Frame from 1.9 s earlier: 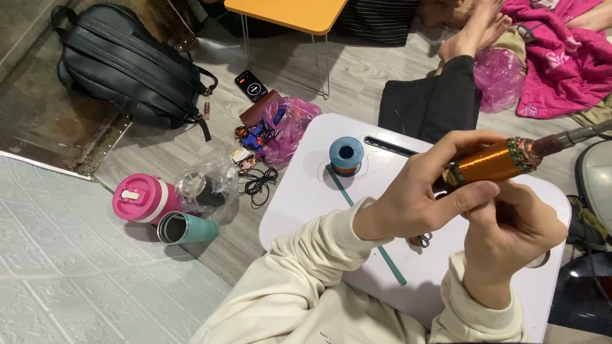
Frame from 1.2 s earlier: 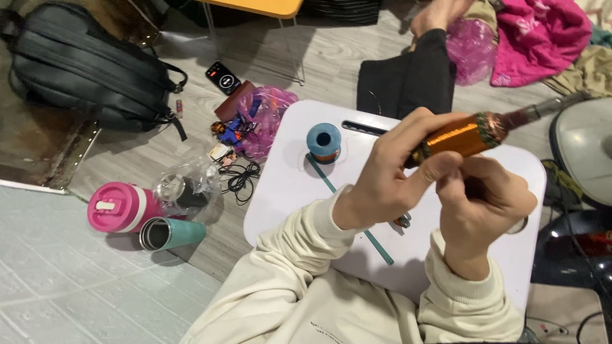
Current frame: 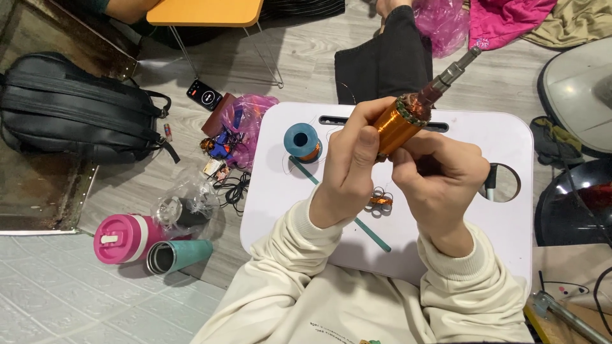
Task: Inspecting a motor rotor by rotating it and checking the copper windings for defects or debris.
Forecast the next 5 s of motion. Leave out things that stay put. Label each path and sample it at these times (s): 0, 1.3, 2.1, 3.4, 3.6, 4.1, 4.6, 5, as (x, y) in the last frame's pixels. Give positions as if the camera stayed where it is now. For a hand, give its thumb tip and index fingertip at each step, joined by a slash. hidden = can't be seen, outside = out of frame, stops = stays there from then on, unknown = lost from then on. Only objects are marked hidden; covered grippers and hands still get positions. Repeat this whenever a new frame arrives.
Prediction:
copper-wound motor rotor with steel shaft: (400, 122) (401, 130) (397, 121) (395, 119) (398, 118) (407, 108) (407, 108) (400, 117)
left hand: (370, 130)/(400, 106) (387, 161)/(402, 113) (408, 147)/(391, 111) (359, 119)/(400, 101) (373, 124)/(407, 100) (382, 123)/(402, 80) (382, 126)/(403, 86) (383, 142)/(398, 94)
right hand: (403, 153)/(399, 155) (400, 145)/(401, 153) (398, 150)/(395, 143) (382, 141)/(389, 160) (386, 139)/(392, 156) (400, 134)/(402, 150) (406, 137)/(408, 150) (398, 143)/(399, 154)

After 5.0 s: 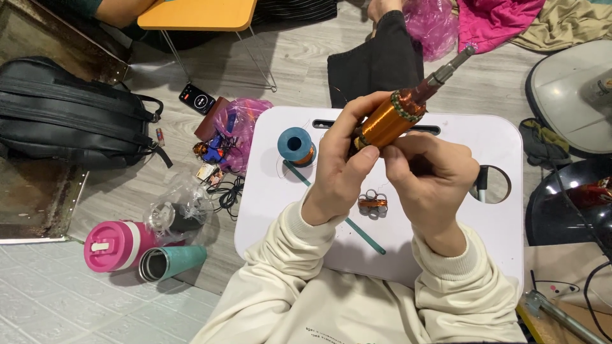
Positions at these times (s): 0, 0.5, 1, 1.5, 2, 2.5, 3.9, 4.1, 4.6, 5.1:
copper-wound motor rotor with steel shaft: (392, 119) (392, 123) (393, 122) (393, 123) (412, 115) (413, 113) (403, 120) (405, 116) (407, 115) (400, 122)
left hand: (375, 144)/(390, 96) (373, 150)/(391, 98) (379, 151)/(392, 101) (376, 150)/(392, 102) (387, 143)/(402, 88) (386, 144)/(396, 89) (397, 149)/(394, 95) (394, 146)/(393, 94) (385, 137)/(402, 98) (377, 136)/(398, 98)
right hand: (391, 145)/(392, 156) (391, 147)/(390, 153) (392, 148)/(391, 154) (395, 151)/(391, 149) (406, 141)/(411, 161) (410, 136)/(414, 160) (401, 147)/(405, 153) (405, 142)/(411, 157) (402, 141)/(405, 158) (389, 147)/(395, 162)

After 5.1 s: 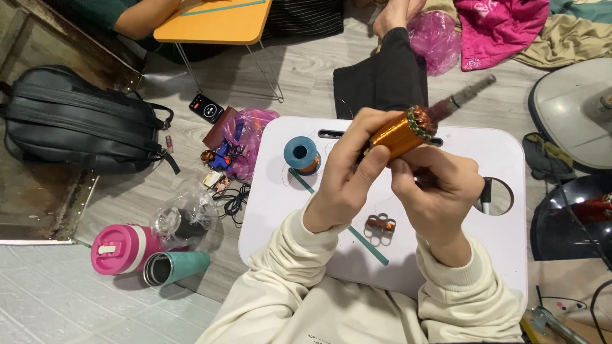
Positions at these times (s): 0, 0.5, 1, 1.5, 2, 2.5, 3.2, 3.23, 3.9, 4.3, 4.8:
copper-wound motor rotor with steel shaft: (404, 133) (405, 127) (402, 126) (405, 129) (408, 131) (402, 130) (398, 137) (398, 138) (406, 139) (403, 141) (398, 149)
left hand: (382, 146)/(402, 110) (404, 156)/(399, 107) (389, 149)/(394, 111) (380, 143)/(397, 110) (376, 155)/(406, 118) (383, 159)/(397, 114) (369, 159)/(392, 120) (368, 159)/(392, 119) (369, 154)/(396, 123) (366, 168)/(393, 123) (364, 171)/(385, 129)
right hand: (392, 156)/(398, 171) (406, 155)/(404, 161) (406, 147)/(410, 157) (401, 154)/(403, 164) (406, 159)/(409, 168) (404, 157)/(402, 161) (399, 161)/(403, 168) (399, 161)/(402, 167) (403, 165)/(408, 165) (403, 163)/(404, 166) (397, 170)/(400, 167)

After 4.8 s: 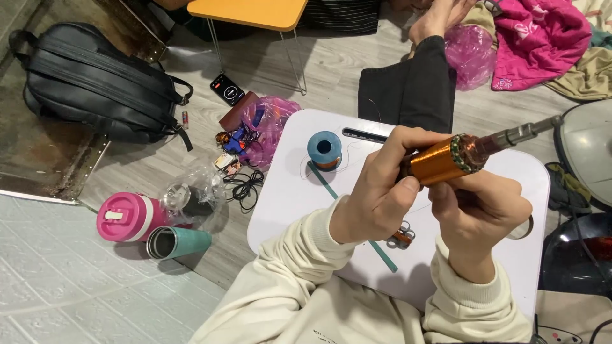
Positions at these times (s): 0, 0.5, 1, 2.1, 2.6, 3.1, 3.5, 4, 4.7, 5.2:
copper-wound motor rotor with steel shaft: (447, 160) (447, 158) (448, 152) (441, 152) (442, 144) (441, 146) (442, 145) (449, 144) (444, 150) (443, 143)
left hand: (417, 178)/(441, 138) (420, 177)/(442, 138) (427, 177)/(444, 135) (441, 171)/(452, 140) (439, 163)/(453, 132) (428, 156)/(452, 130) (417, 145)/(451, 127) (438, 164)/(457, 128) (445, 170)/(462, 142) (433, 149)/(456, 120)
right hand: (440, 181)/(441, 178) (439, 178)/(441, 184) (441, 177)/(439, 184) (437, 179)/(439, 196) (435, 167)/(439, 186) (437, 167)/(435, 175) (430, 172)/(431, 185) (439, 170)/(440, 187) (436, 174)/(439, 194) (433, 168)/(436, 184)

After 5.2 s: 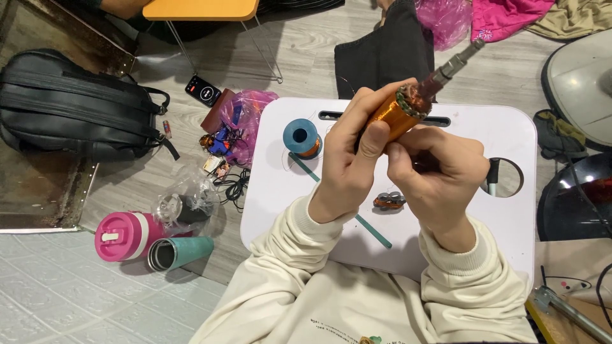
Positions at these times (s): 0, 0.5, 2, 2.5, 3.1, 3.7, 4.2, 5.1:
copper-wound motor rotor with steel shaft: (399, 112) (403, 107) (408, 113) (402, 119) (402, 118) (402, 119) (400, 118) (410, 119)
left hand: (382, 120)/(406, 84) (389, 128)/(408, 77) (389, 141)/(406, 84) (385, 150)/(405, 92) (384, 153)/(408, 91) (381, 146)/(401, 92) (392, 149)/(405, 90) (383, 137)/(410, 89)
right hand: (396, 140)/(402, 155) (402, 138)/(408, 153) (407, 145)/(405, 149) (400, 147)/(404, 162) (402, 146)/(400, 158) (397, 148)/(402, 163) (401, 146)/(398, 153) (409, 148)/(402, 150)

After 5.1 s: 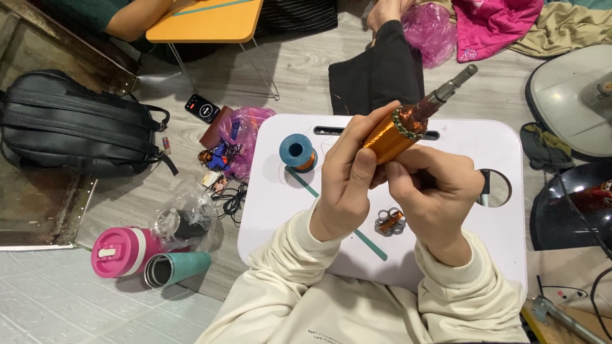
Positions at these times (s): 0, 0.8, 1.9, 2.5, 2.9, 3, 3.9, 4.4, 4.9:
copper-wound motor rotor with steel shaft: (394, 135) (390, 128) (386, 131) (378, 141) (384, 139) (387, 137) (387, 135) (388, 135) (382, 136)
left hand: (369, 151)/(393, 108) (369, 149)/(388, 106) (366, 160)/(384, 110) (374, 171)/(376, 118) (369, 164)/(383, 119) (372, 159)/(390, 118) (373, 161)/(384, 111) (372, 162)/(385, 114) (372, 165)/(380, 115)
right hand: (396, 161)/(389, 163) (392, 160)/(392, 174) (394, 159)/(397, 170) (387, 165)/(387, 170) (390, 164)/(389, 169) (389, 163)/(388, 170) (390, 160)/(393, 174) (391, 162)/(389, 167) (389, 162)/(393, 175)

